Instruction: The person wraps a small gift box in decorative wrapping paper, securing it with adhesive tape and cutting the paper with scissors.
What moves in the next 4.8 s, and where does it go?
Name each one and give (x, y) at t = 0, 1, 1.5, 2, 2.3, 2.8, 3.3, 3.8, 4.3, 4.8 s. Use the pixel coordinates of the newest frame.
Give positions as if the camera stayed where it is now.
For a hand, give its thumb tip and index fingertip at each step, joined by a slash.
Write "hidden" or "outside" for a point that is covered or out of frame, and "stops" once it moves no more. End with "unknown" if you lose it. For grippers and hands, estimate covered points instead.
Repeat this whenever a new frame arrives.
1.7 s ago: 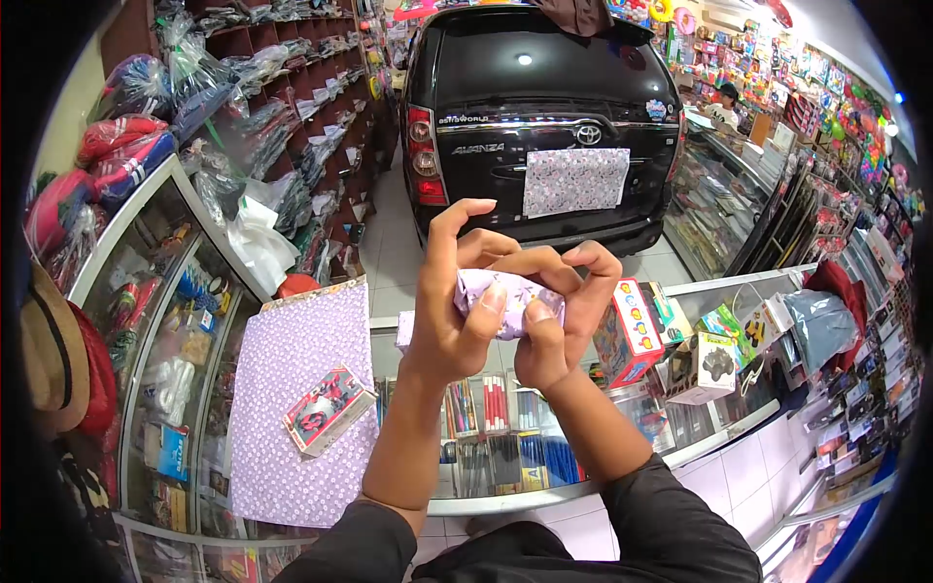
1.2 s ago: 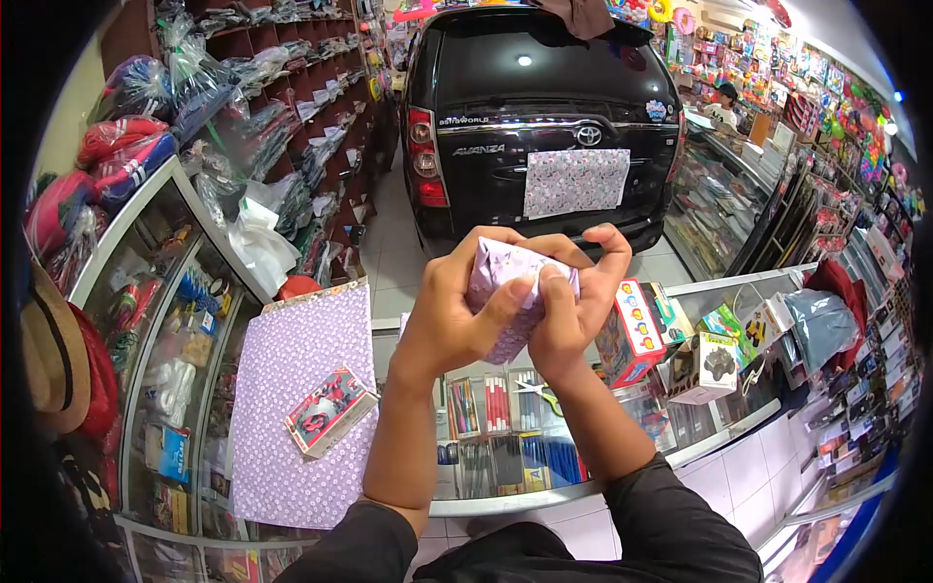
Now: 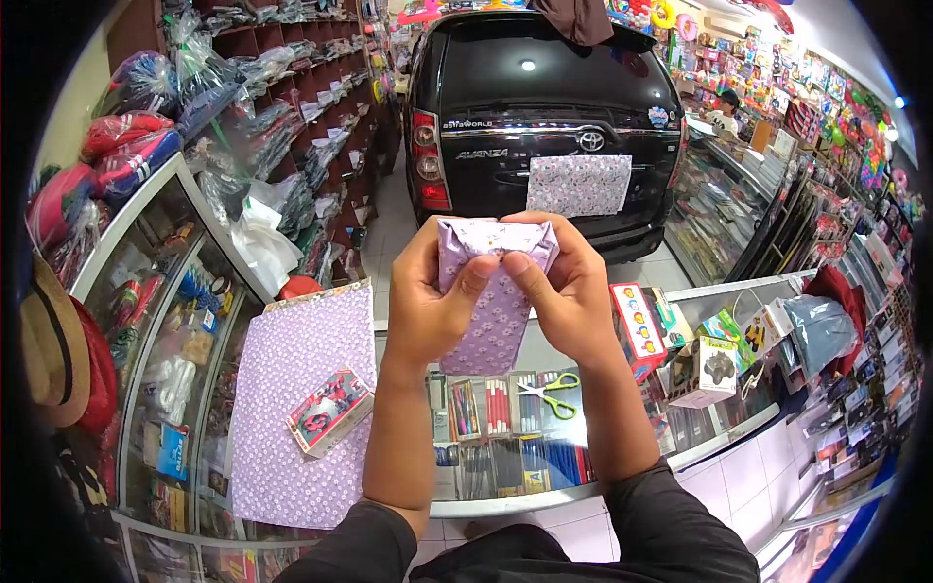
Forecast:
long box in purple floral wrapping paper: (491, 296) (497, 294) (500, 284) (501, 282) (498, 286) (486, 287) (486, 292) (502, 303) (517, 330) (508, 336)
left hand: (497, 261)/(483, 238) (493, 253)/(485, 227) (496, 276)/(482, 234) (502, 275)/(489, 230) (469, 259)/(480, 236) (467, 229)/(466, 217) (472, 234)/(467, 222) (523, 258)/(506, 249) (525, 272)/(514, 263) (515, 271)/(507, 259)
right hand: (505, 258)/(506, 221) (511, 257)/(512, 224) (511, 279)/(514, 233) (511, 274)/(515, 230) (506, 274)/(511, 232) (522, 248)/(540, 200) (516, 254)/(523, 222) (553, 238)/(552, 250) (546, 270)/(550, 264) (533, 260)/(531, 261)

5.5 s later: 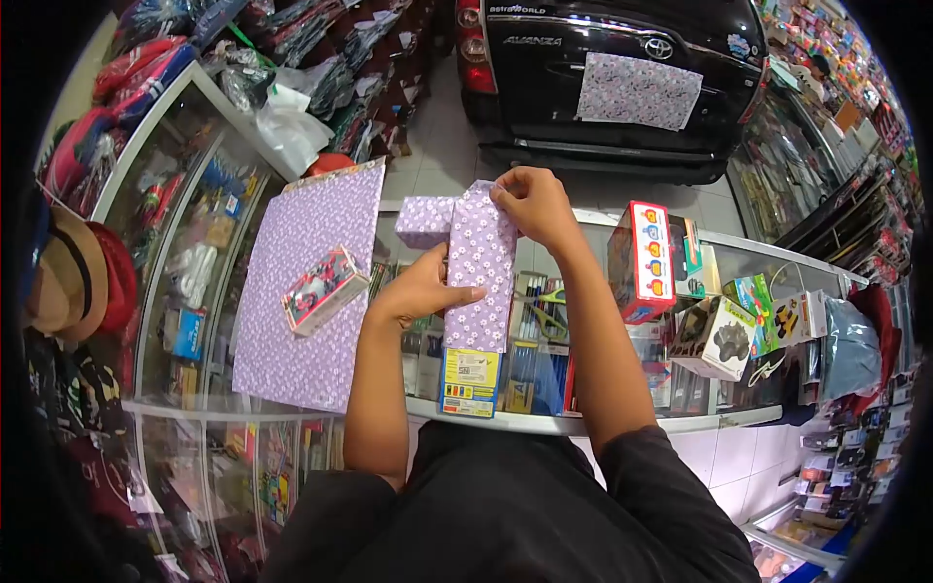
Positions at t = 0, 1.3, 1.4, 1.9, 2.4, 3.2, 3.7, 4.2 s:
long box in purple floral wrapping paper: (480, 273) (464, 395) (467, 398) (496, 362) (492, 347) (494, 337) stops
left hand: (486, 295)/(477, 250) (457, 436)/(466, 368) (460, 440)/(467, 367) (449, 443)/(468, 342) (468, 424)/(461, 335) (466, 396)/(454, 334) (469, 404)/(456, 339) (453, 404)/(467, 346)
right hand: (496, 193)/(502, 190) (490, 316)/(497, 313) (494, 321)/(498, 317) (552, 292)/(553, 289) (552, 274)/(554, 270) (544, 271)/(548, 263) (543, 273)/(542, 274) (537, 276)/(540, 278)

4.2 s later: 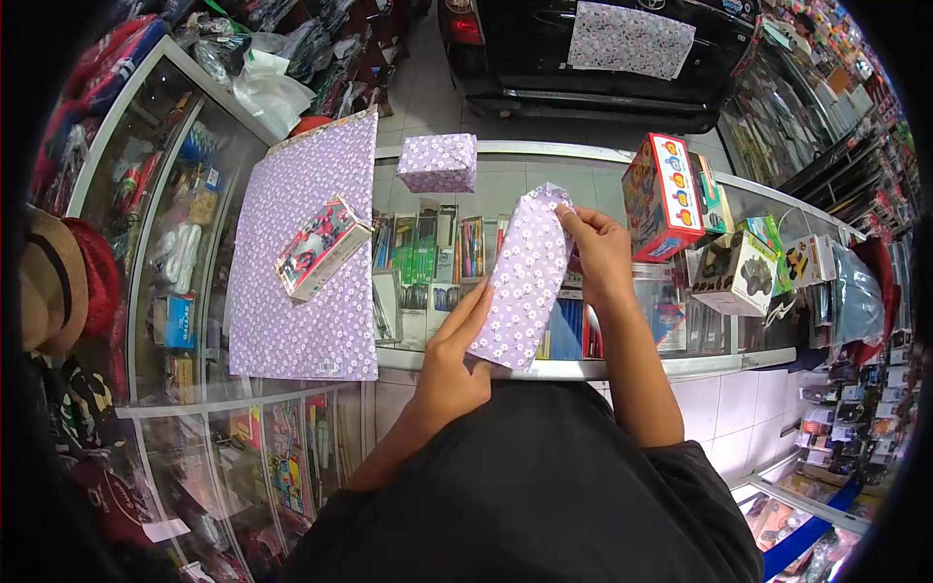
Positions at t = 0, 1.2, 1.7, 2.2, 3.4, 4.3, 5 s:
long box in purple floral wrapping paper: (525, 278) (526, 298) (513, 304) (516, 300) (520, 309) (510, 222) (465, 219)
left hand: (481, 355)/(495, 287) (491, 347)/(497, 307) (518, 229)/(507, 226) (519, 231)/(512, 230) (516, 236)/(515, 228) (458, 165)/(526, 152) (391, 163)/(468, 131)
right hand: (561, 209)/(561, 213) (535, 227)/(538, 229) (532, 233)/(535, 228) (538, 223)/(537, 213) (535, 231)/(527, 223) (503, 305)/(553, 211) (507, 297)/(521, 238)

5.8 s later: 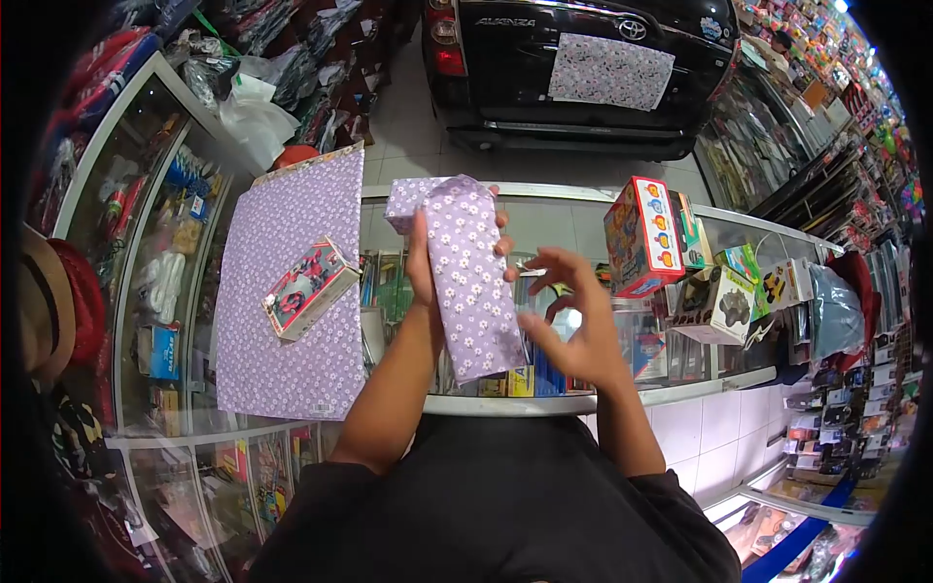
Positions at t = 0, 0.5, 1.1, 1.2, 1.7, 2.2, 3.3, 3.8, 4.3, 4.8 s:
long box in purple floral wrapping paper: (472, 280) (503, 301) (501, 316) (501, 316) (501, 320) (498, 320) (499, 323) stops
left hand: (411, 210)/(493, 192) (489, 220)/(547, 241) (500, 248)/(503, 239) (498, 250)/(504, 241) (500, 255)/(506, 246) (495, 250)/(497, 257) (500, 252)/(496, 252) (504, 254)/(501, 254) (505, 257)/(502, 264) (505, 243)/(509, 254)
right hand: (520, 322)/(546, 249) (529, 227)/(526, 239) (520, 250)/(520, 245) (522, 250)/(521, 244) (520, 250)/(524, 257) (529, 240)/(527, 259) (522, 252)/(523, 260) (525, 258)/(523, 253) (525, 259)/(525, 257) (520, 258)/(523, 268)

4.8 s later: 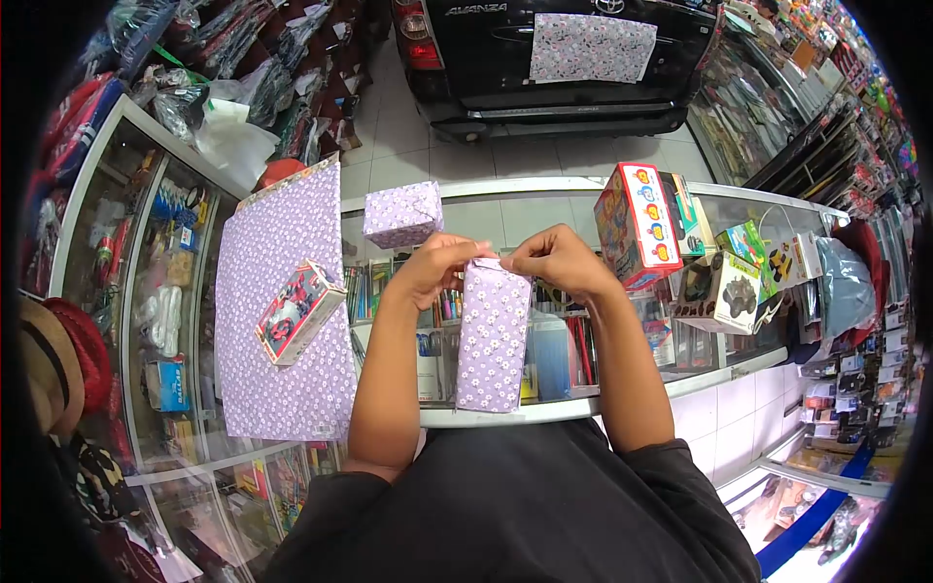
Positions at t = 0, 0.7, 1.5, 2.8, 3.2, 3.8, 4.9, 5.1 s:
long box in purple floral wrapping paper: (493, 335) (492, 337) (490, 336) (477, 222) stops
left hand: (486, 249)/(492, 259) (486, 263)/(488, 266) (483, 267)/(486, 266) (403, 236)/(444, 168) (408, 232)/(428, 186) (435, 243)/(424, 199) (429, 251)/(418, 203) (436, 252)/(426, 204)
right hand: (504, 263)/(508, 272) (508, 269)/(505, 269) (506, 268)/(508, 274) (552, 202)/(544, 199) (552, 195)/(543, 198) (562, 189)/(553, 183) (539, 198)/(547, 181) (530, 202)/(545, 181)

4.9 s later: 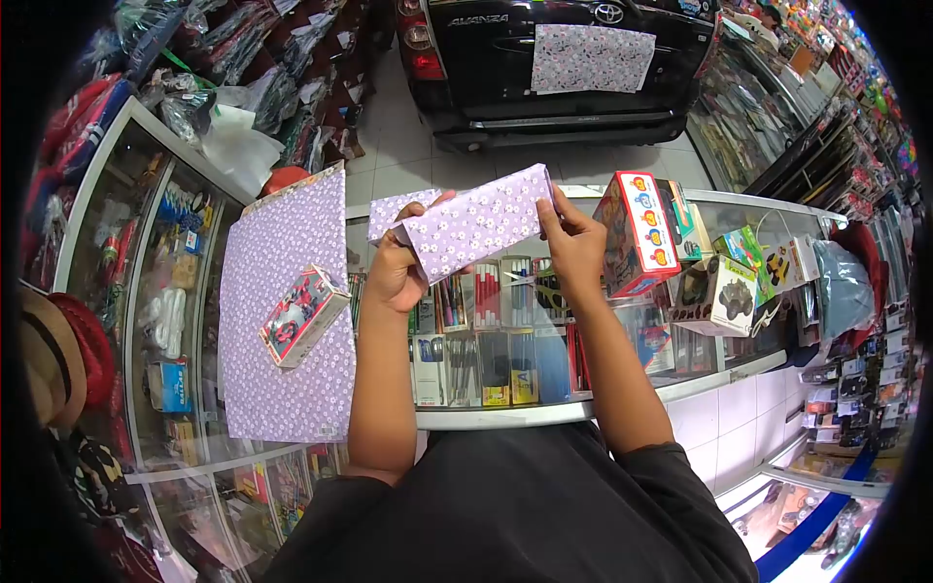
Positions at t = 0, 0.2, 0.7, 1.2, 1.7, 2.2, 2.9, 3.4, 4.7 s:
long box in purple floral wrapping paper: (478, 223) (477, 223) (478, 222) (485, 208) (482, 203) (488, 208) (489, 213) (482, 214) (474, 210)
left hand: (432, 255)/(422, 209) (439, 257)/(430, 210) (429, 271)/(429, 173) (460, 250)/(424, 187) (435, 228)/(410, 187) (425, 215)/(427, 200) (428, 219)/(425, 213) (463, 266)/(452, 202) (399, 218)/(399, 176)
right hand: (539, 205)/(547, 189) (530, 209)/(545, 189) (519, 211)/(522, 201) (530, 212)/(533, 208) (531, 210)/(540, 206) (536, 210)/(552, 200) (537, 212)/(553, 200) (527, 215)/(528, 213) (563, 202)/(552, 208)

